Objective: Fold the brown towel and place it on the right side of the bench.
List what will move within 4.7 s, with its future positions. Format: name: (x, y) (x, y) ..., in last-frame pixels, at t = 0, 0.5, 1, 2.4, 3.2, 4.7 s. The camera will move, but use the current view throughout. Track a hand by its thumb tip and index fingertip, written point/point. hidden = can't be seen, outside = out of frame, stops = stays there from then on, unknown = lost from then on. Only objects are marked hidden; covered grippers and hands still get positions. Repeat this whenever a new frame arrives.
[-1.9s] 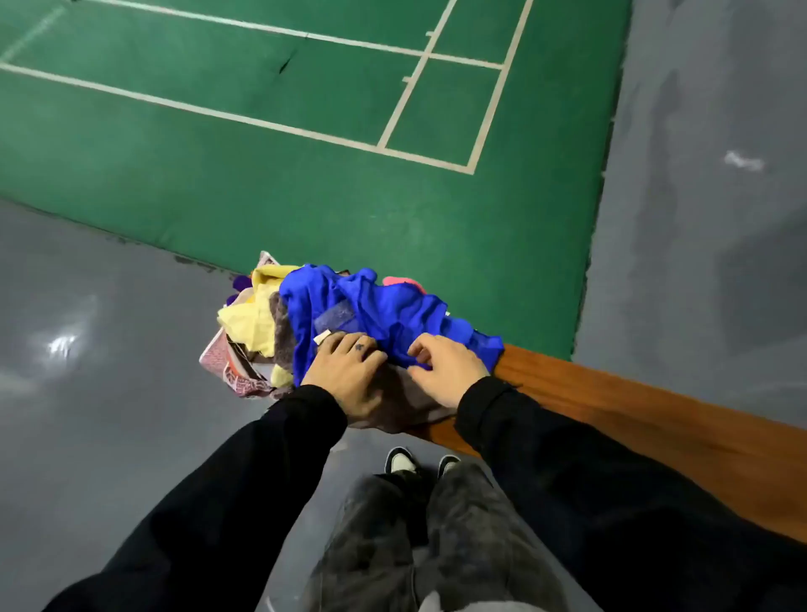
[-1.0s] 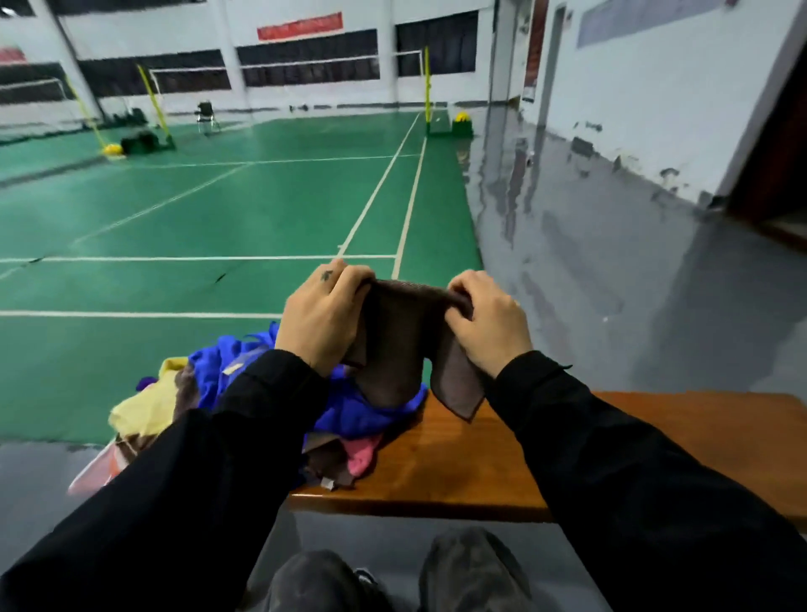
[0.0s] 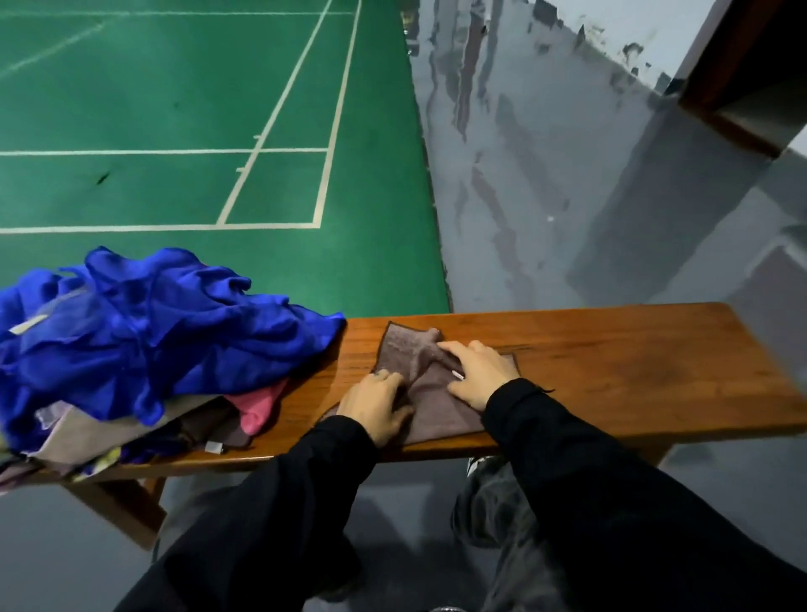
brown towel: (429, 389) (419, 377) (460, 287) (461, 397) (461, 374) (448, 366)
left hand: (412, 408)/(401, 391) (415, 390)/(414, 373) (369, 267)/(377, 255) (418, 433)/(403, 433) (392, 357)/(390, 356) (377, 359)/(363, 341)
right hand: (447, 386)/(439, 347) (444, 381)/(436, 366) (584, 261)/(558, 235) (545, 420)/(539, 407) (523, 343)/(527, 347) (516, 322)/(531, 332)

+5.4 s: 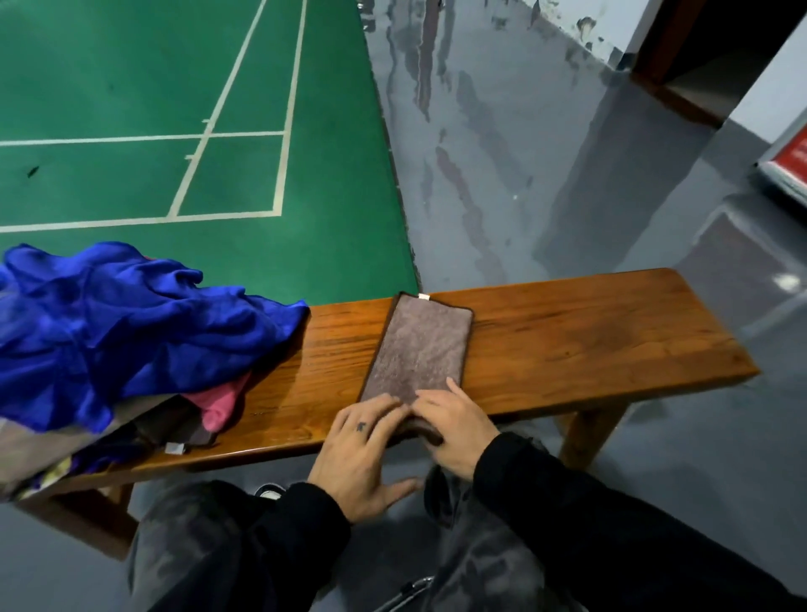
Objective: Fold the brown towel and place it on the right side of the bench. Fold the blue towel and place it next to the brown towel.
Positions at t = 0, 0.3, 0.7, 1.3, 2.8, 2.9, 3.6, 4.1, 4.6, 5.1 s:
brown towel: (420, 360) (424, 376) (422, 352) (402, 320) (397, 348) (396, 348) (519, 341) (554, 368) stops
blue towel: (145, 322) (145, 322) (145, 322) (145, 322) (145, 322) (145, 322) (145, 322) (145, 322) (143, 311) (257, 259)
left hand: (417, 477)/(404, 410) (392, 420)/(398, 413) (392, 357)/(384, 383) (381, 348)/(374, 367) (362, 366)/(360, 376) (364, 367)/(359, 376) (464, 366)/(454, 337) (382, 354)/(378, 341) (85, 395)/(83, 365) (157, 237)/(163, 230)
right hand: (424, 437)/(409, 414) (458, 393)/(457, 384) (446, 339)/(451, 354) (430, 326)/(436, 334) (438, 341)/(447, 353) (437, 342)/(446, 353) (509, 355)/(509, 327) (415, 341)/(405, 324) (166, 336)/(165, 312) (202, 216)/(187, 194)

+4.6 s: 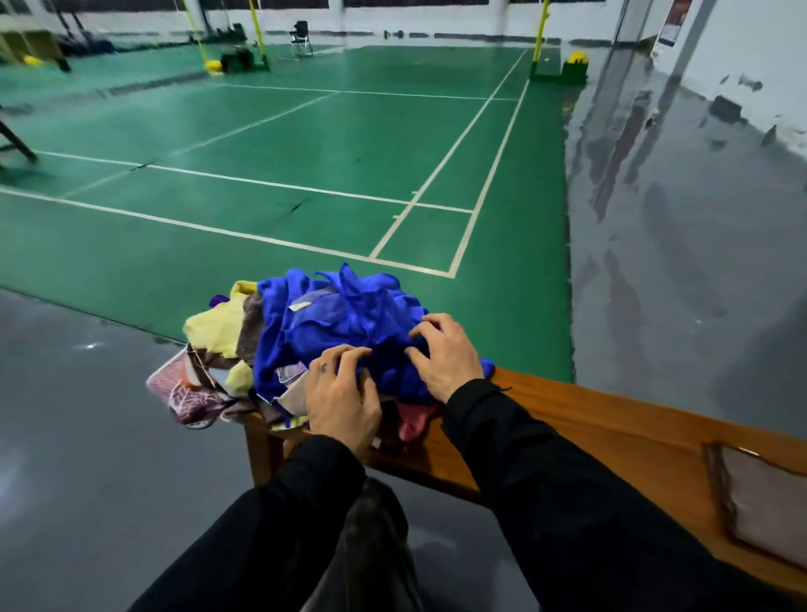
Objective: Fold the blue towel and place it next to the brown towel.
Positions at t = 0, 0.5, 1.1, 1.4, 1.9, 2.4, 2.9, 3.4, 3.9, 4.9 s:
blue towel: (376, 326) (492, 314) (595, 403) (621, 317) (583, 457) (596, 432) (586, 419) (577, 432) (592, 462) (604, 464)
left hand: (364, 373)/(364, 352) (483, 286)/(486, 282) (545, 258)/(551, 279) (541, 223)/(555, 231) (472, 476)/(481, 478) (491, 376)/(488, 382) (502, 366)/(493, 349) (511, 509)/(511, 461) (519, 528)/(535, 507) (560, 432)/(565, 445)
right hand: (408, 350)/(410, 332) (515, 279)/(516, 264) (664, 389)/(672, 391) (766, 342)/(790, 336) (704, 562)/(728, 549) (736, 430)/(740, 434) (690, 400)/(700, 404) (543, 523)/(530, 449) (608, 558)/(569, 522) (643, 438)/(647, 465)

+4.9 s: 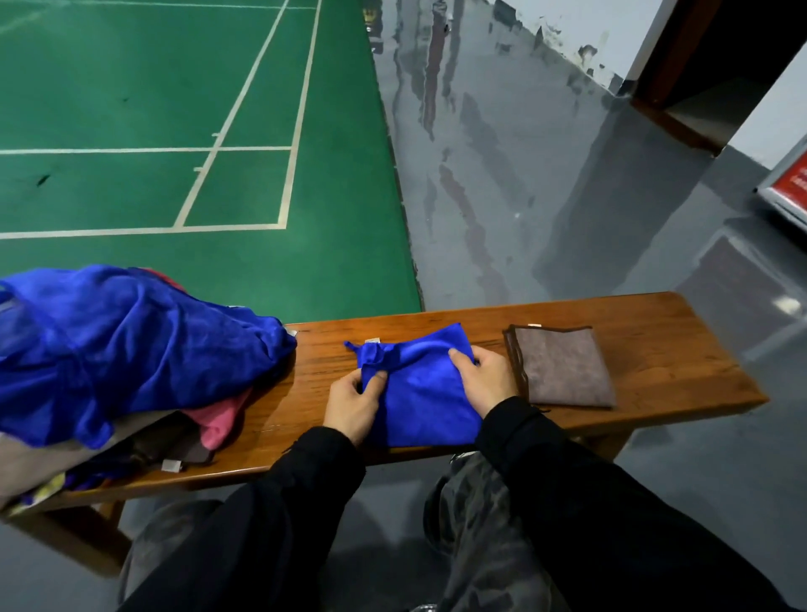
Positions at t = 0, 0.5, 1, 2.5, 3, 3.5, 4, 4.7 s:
blue towel: (420, 391) (412, 384) (441, 367) (570, 360) stops
blue towel: (139, 347) (139, 347) (139, 347) (159, 331) (156, 334) (191, 333) (175, 339) (335, 334)
left hand: (382, 374)/(388, 384) (380, 363)/(367, 369) (402, 360)/(383, 325) (175, 382)/(168, 358) (74, 347)/(70, 353) (73, 306)/(68, 323) (71, 345)/(71, 351) (294, 198)/(307, 202)
right hand: (453, 351)/(461, 375) (434, 352)/(456, 354) (461, 333)/(481, 322) (238, 364)/(231, 344) (183, 350)/(174, 321) (198, 322)/(186, 295) (212, 352)/(199, 331) (334, 298)/(330, 283)

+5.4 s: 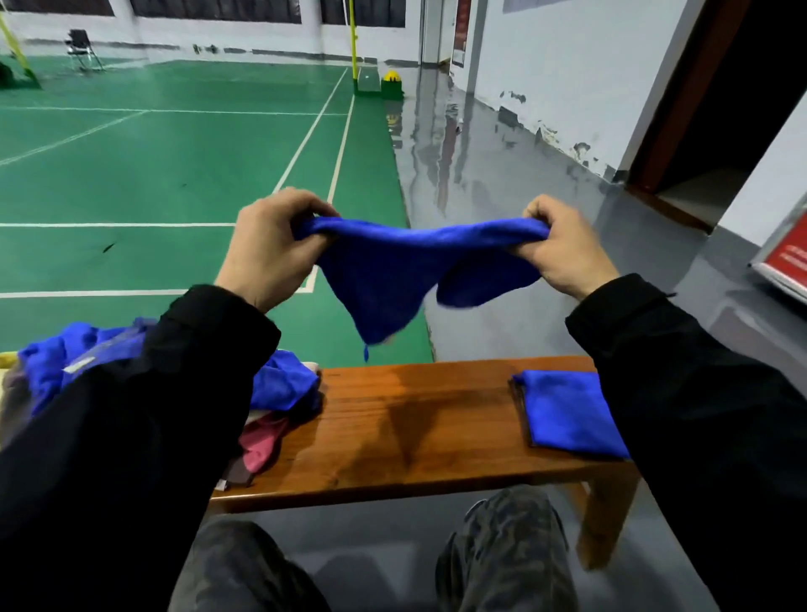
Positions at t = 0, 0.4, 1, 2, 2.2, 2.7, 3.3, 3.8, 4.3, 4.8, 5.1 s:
blue towel: (416, 262) (423, 423) (432, 433) (439, 410) (441, 406) (407, 421) (411, 423) (414, 437) (400, 444) stops
left hand: (318, 238)/(334, 220) (342, 490)/(362, 471) (370, 498)/(359, 488) (381, 372)/(380, 364) (392, 381)/(384, 363) (364, 442)/(339, 413) (347, 470)/(345, 467) (361, 499)/(356, 457) (333, 419)/(330, 420) (327, 401)/(325, 398) (328, 406)/(322, 398)
right hand: (510, 247)/(526, 237) (495, 472)/(496, 459) (501, 489)/(512, 474) (504, 383)/(498, 372) (499, 394)/(499, 365) (436, 441)/(441, 407) (457, 469)/(461, 461) (470, 464)/(465, 444) (415, 410)/(415, 401) (394, 426)/(397, 397) (394, 428)/(395, 405)

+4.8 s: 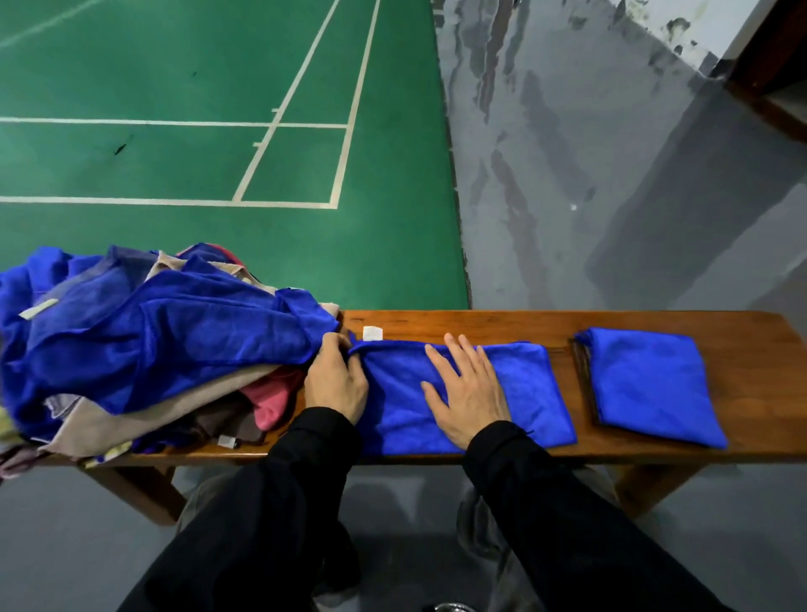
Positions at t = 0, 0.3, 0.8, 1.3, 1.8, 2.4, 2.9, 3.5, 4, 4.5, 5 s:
blue towel: (435, 397) (439, 398) (443, 395) (473, 403) (484, 405) (498, 406) (492, 376) (491, 398) (586, 378) (660, 372) (658, 379)
left hand: (351, 353)/(349, 350) (352, 355)/(345, 345) (358, 479)/(380, 418) (442, 482)/(451, 465) (447, 469)/(463, 453) (447, 420)/(450, 427) (457, 334)/(439, 341) (440, 378)/(432, 370) (529, 345)/(524, 332) (644, 378)/(642, 343) (603, 370)/(589, 338)
right hand: (428, 383)/(433, 348) (429, 386)/(430, 357) (428, 487)/(416, 418) (442, 506)/(453, 417) (517, 477)/(489, 440) (552, 403)/(554, 418) (531, 333)/(543, 350) (514, 363)/(538, 353) (623, 347)/(653, 321) (681, 354)/(694, 324) (681, 371)/(680, 347)

